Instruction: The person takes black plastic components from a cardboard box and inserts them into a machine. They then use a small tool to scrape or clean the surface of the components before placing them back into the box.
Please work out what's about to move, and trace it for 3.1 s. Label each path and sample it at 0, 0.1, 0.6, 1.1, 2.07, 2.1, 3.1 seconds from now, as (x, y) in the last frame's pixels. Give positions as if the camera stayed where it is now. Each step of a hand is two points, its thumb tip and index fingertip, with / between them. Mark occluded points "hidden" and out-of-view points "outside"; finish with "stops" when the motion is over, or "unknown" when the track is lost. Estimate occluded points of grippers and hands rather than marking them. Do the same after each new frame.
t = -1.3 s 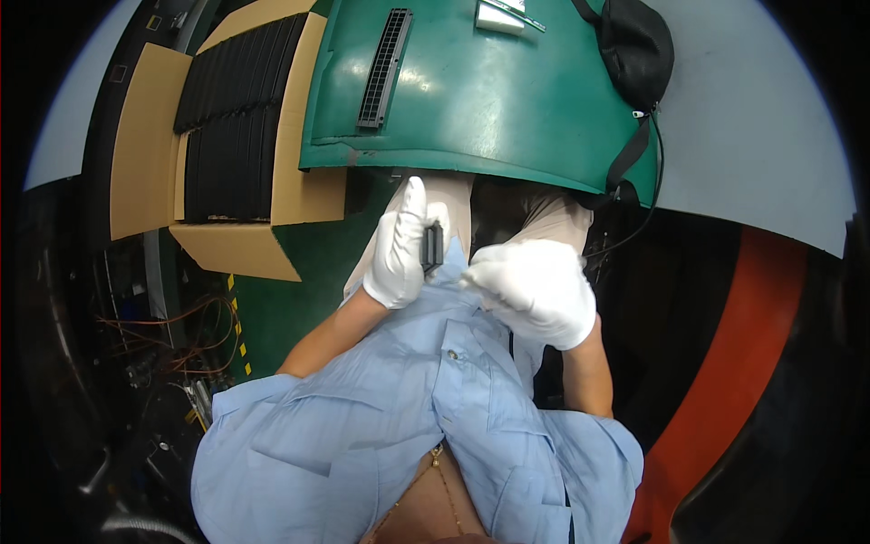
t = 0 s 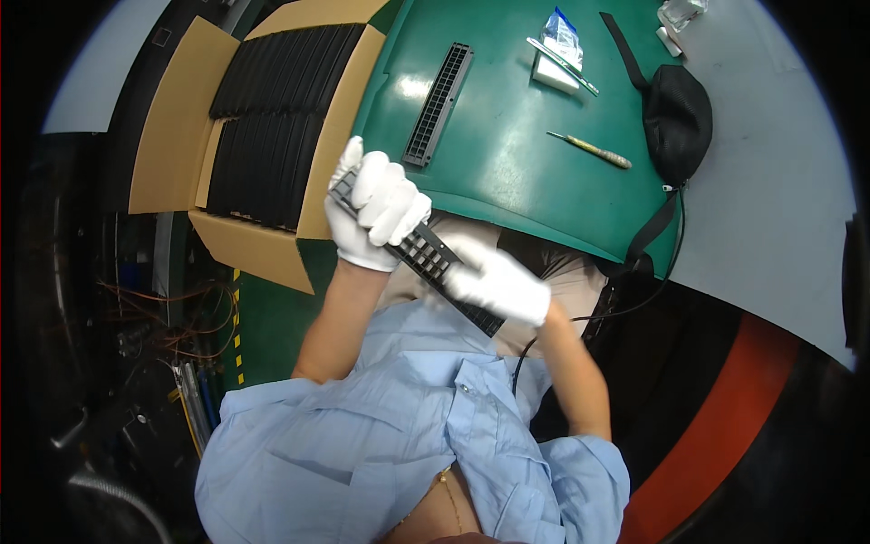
long black plastic vent grille: (419, 252) (425, 252) (503, 234) (508, 231) (510, 178) (511, 184) (477, 147)
long black plastic vent grille: (439, 103) (439, 103) (448, 90) (488, 225) (503, 188) (505, 193) (473, 160)
left hand: (354, 140)/(350, 200) (363, 118)/(358, 175) (453, 118)/(428, 99) (471, 209)/(507, 212) (492, 202)/(502, 170) (492, 202)/(506, 176) (493, 163)/(485, 156)
right hand: (440, 280)/(428, 255) (434, 290)/(422, 281) (501, 254)/(495, 255) (540, 227)/(494, 239) (511, 229)/(524, 186) (524, 220)/(534, 172) (530, 186)/(546, 142)

